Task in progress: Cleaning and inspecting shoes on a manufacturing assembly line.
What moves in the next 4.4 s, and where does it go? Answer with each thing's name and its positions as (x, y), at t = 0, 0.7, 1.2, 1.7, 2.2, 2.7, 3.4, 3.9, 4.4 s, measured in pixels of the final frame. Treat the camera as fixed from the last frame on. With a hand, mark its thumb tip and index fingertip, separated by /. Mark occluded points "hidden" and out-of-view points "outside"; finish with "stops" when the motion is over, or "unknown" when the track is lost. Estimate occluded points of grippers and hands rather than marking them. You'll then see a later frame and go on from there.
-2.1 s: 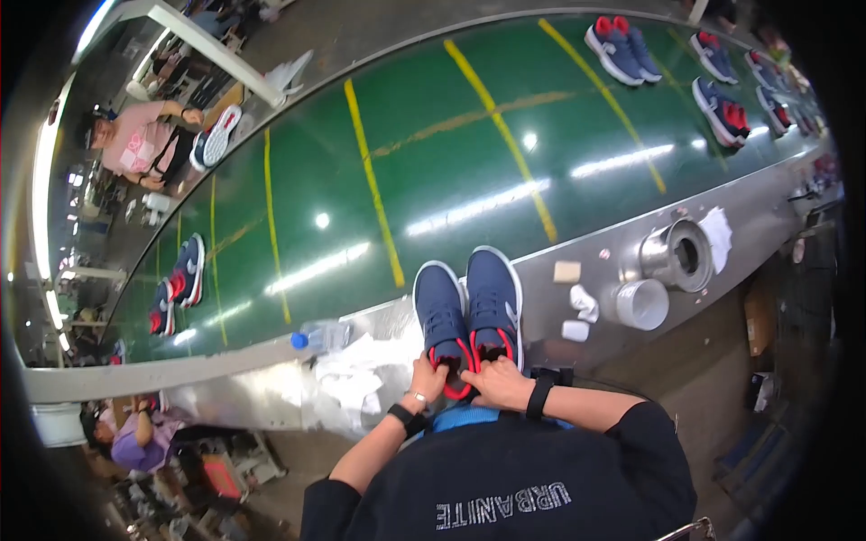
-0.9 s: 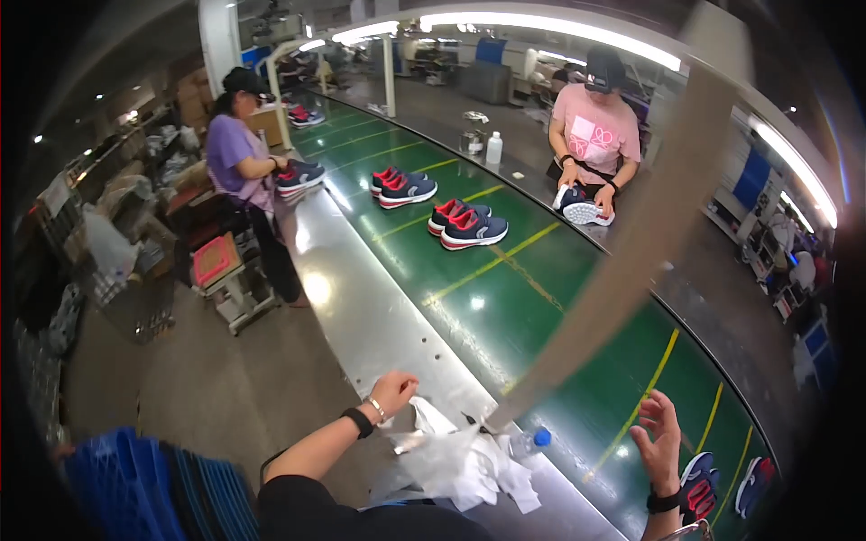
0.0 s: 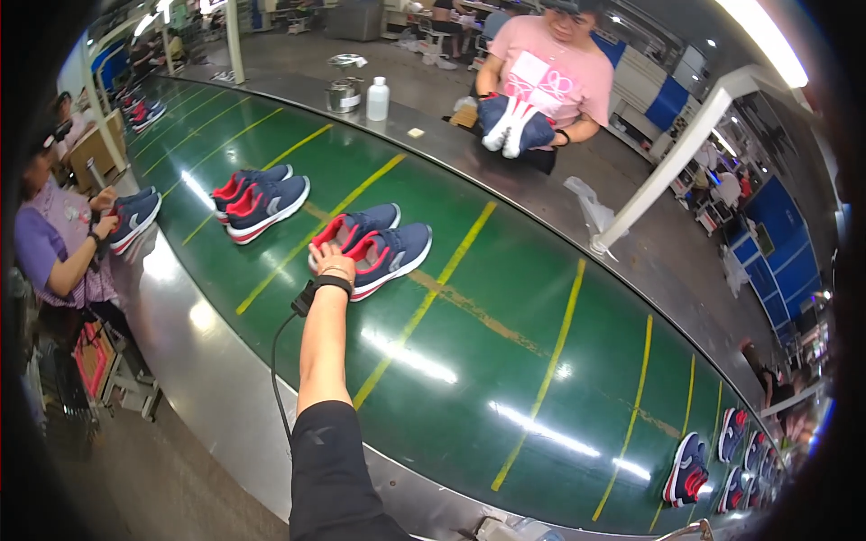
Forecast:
navy sneaker with red lining: (356, 227) (304, 430) (483, 525) outside outside stops
navy sneaker with red lining: (388, 258) (363, 495) outside outside outside outside outside stops
left hand: (350, 270)/(350, 264) (301, 505)/(296, 465) outside outside outside/(603, 531) outside/(599, 536) stops
right hand: (633, 521)/(643, 501) outside outside outside outside outside outside outside outside

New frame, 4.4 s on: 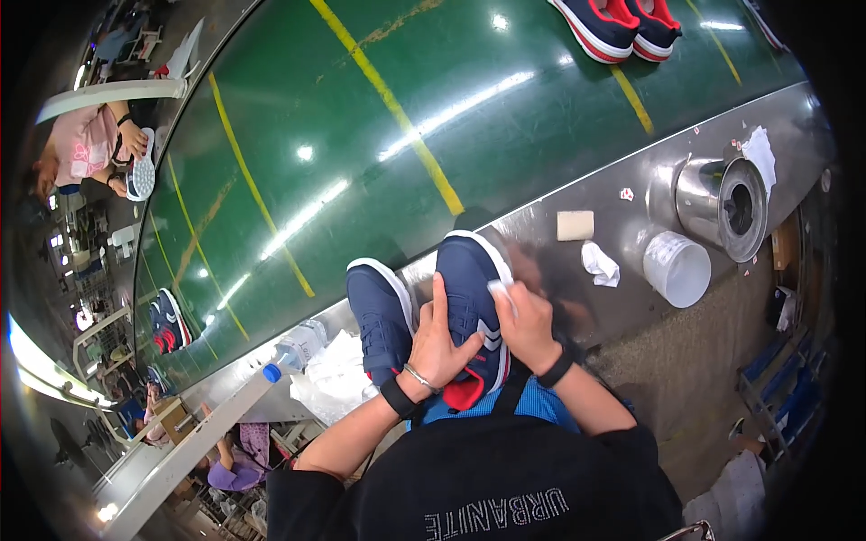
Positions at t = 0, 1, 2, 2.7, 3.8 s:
small white sponge: (498, 289) (490, 275) (482, 261) (493, 273) (498, 289)
right hand: (496, 288)/(504, 295) (492, 281)/(501, 287) (487, 267)/(495, 271) (493, 275)/(500, 277) (494, 283)/(501, 286)

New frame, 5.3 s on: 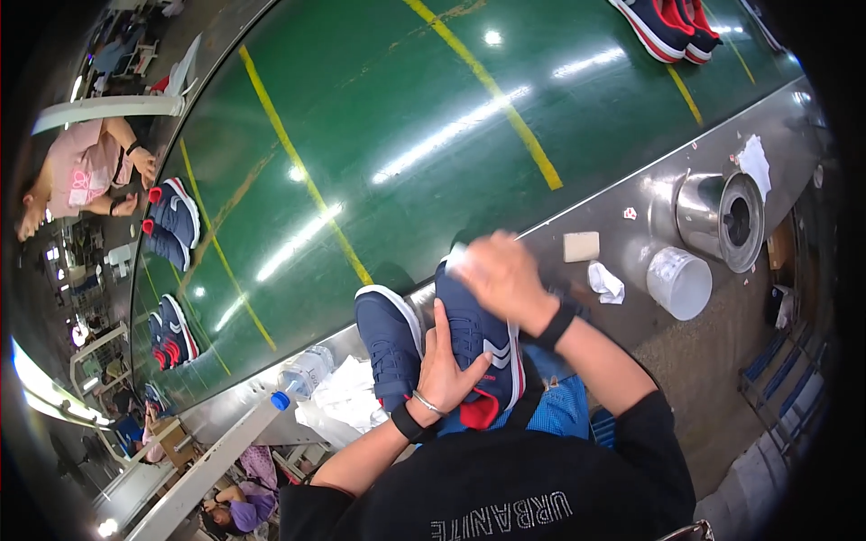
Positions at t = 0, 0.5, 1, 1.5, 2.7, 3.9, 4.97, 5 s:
navy sneaker with red lining: (391, 345) (391, 345) (391, 345) (391, 345) (407, 359) (407, 371) (408, 360) (407, 358)
navy sneaker with red lining: (479, 338) (479, 340) (490, 335) (490, 351) (479, 346) (442, 367) (466, 354) (469, 353)
small white sponge: (460, 258) (492, 308) (465, 246) (552, 286) (565, 296) stops
left hand: (486, 356)/(431, 301) (483, 350)/(428, 296) (502, 330)/(439, 286) (441, 397)/(403, 373) (408, 384)/(384, 354) (439, 399)/(400, 379) (381, 366)/(388, 342) (377, 366)/(386, 343)
right hand: (477, 245)/(489, 246) (515, 294)/(526, 292) (476, 243)/(489, 239) (557, 292)/(557, 269) (527, 335)/(512, 317) (487, 379)/(489, 337) (498, 323)/(492, 295) (499, 321)/(493, 294)

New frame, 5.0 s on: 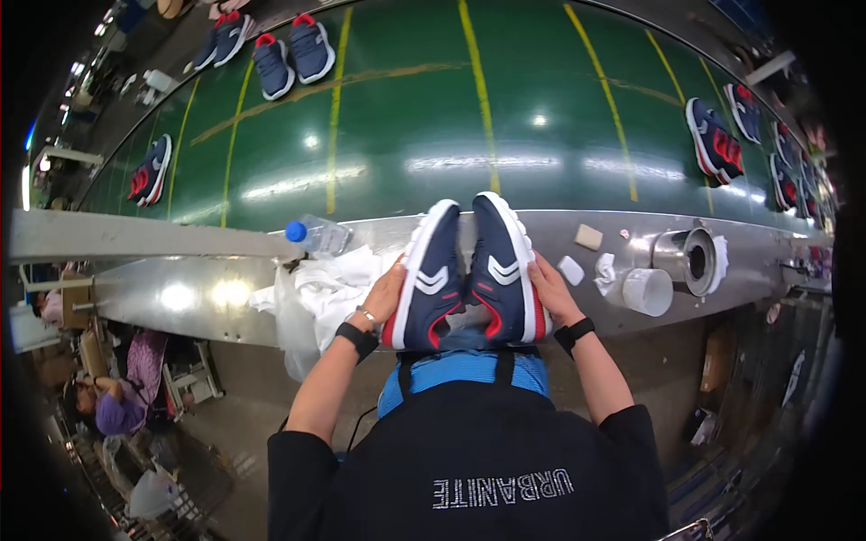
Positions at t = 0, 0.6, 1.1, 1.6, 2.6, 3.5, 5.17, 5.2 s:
navy sneaker with red lining: (425, 275) (416, 263) (416, 257) (436, 222) (440, 252) (456, 244) stops
navy sneaker with red lining: (503, 269) (515, 250) (514, 244) (509, 225) (496, 246) (497, 248) (490, 244) (488, 245)
small white sponge: (571, 269) (571, 269) (571, 269) (571, 269) (571, 269) (562, 269) (518, 298) (519, 299)
left hand: (400, 265)/(404, 260) (376, 242)/(402, 252) (377, 232)/(404, 242) (397, 213)/(432, 209) (405, 247)/(424, 251) (496, 315)/(491, 298) stops
right hand: (526, 262)/(520, 249) (549, 233)/(529, 234) (554, 228)/(528, 232) (542, 208)/(506, 201) (523, 247)/(507, 244) (554, 277)/(565, 271) (510, 300)/(506, 300) (510, 301)/(506, 302)

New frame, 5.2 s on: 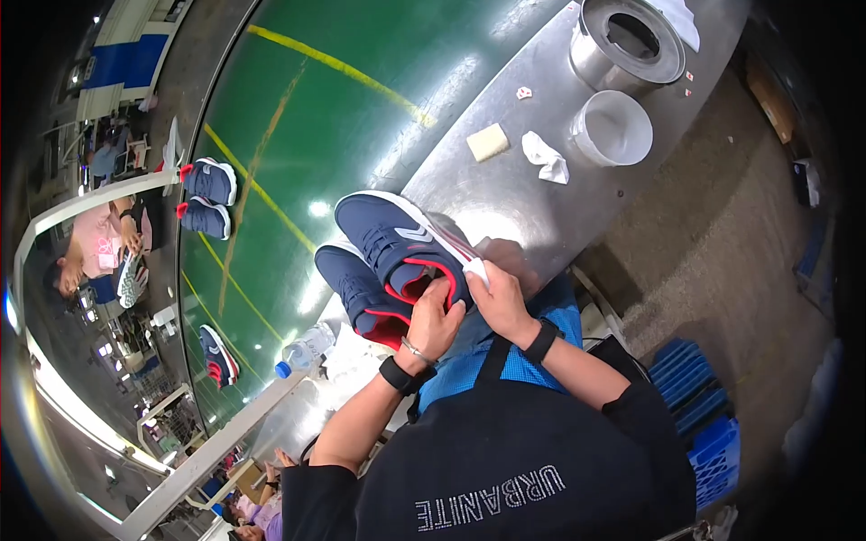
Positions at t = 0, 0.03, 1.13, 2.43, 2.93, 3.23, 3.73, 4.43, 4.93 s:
navy sneaker with red lining: (360, 295) (360, 295) (360, 295) (388, 288) (388, 292) (395, 286) (397, 292) (386, 312) (383, 313)
navy sneaker with red lining: (406, 249) (406, 250) (404, 249) (407, 251) (414, 251) (426, 246) (439, 252) (463, 254) (464, 262)
small white sponge: (475, 270) (476, 272) (471, 264) (503, 191) stops
left hand: (461, 305)/(455, 288) (460, 305)/(455, 289) (462, 305)/(458, 287) (421, 321)/(407, 305) (411, 328)/(415, 313) (417, 324)/(420, 307) (411, 322)/(417, 306) (402, 351)/(360, 321) (493, 311)/(440, 262)
right hand: (471, 277)/(473, 275) (471, 278)/(474, 278) (467, 273)/(468, 268) (461, 259)/(463, 197) (464, 266)/(446, 250) (479, 262)/(462, 249) (492, 269)/(473, 254) (490, 276)/(477, 266) (541, 158)/(540, 146)

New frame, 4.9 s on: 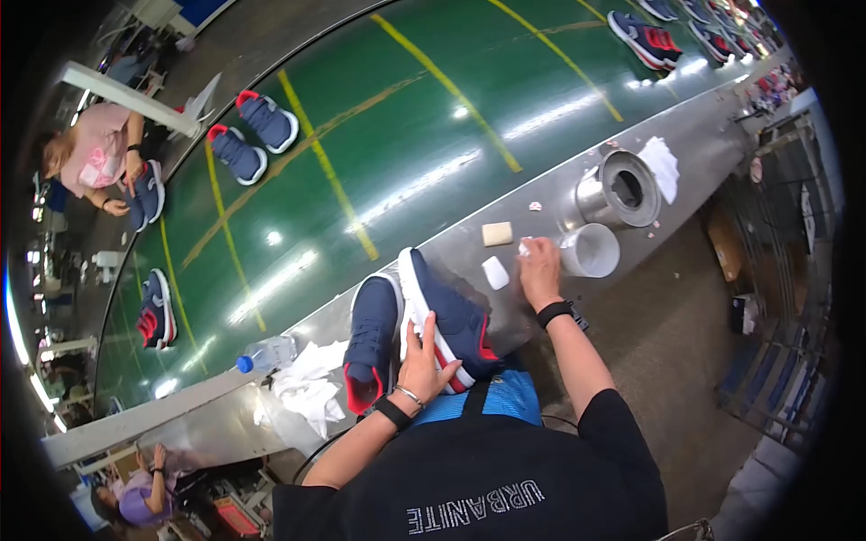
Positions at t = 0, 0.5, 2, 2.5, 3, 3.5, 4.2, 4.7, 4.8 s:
navy sneaker with red lining: (445, 318) (439, 321) (435, 327) (444, 323) (433, 324) (430, 327) (442, 317) stops
small crumpled white cloth: (526, 248) (421, 306) (405, 282) (505, 307) (610, 227) (617, 214) (628, 196) (417, 298) (418, 286)
left hand: (455, 365)/(426, 313) (452, 337)/(403, 304) (445, 338)/(401, 304) (446, 339)/(407, 305) (437, 338)/(395, 306) (437, 341)/(392, 309) (446, 335)/(406, 304) stops
right hand: (524, 255)/(525, 246) (438, 304)/(431, 297) (411, 283)/(410, 281) (506, 283)/(503, 279) (611, 219)/(614, 217) (609, 195)/(609, 194) (628, 189)/(625, 188) (420, 290)/(419, 285) (418, 283)/(417, 278)

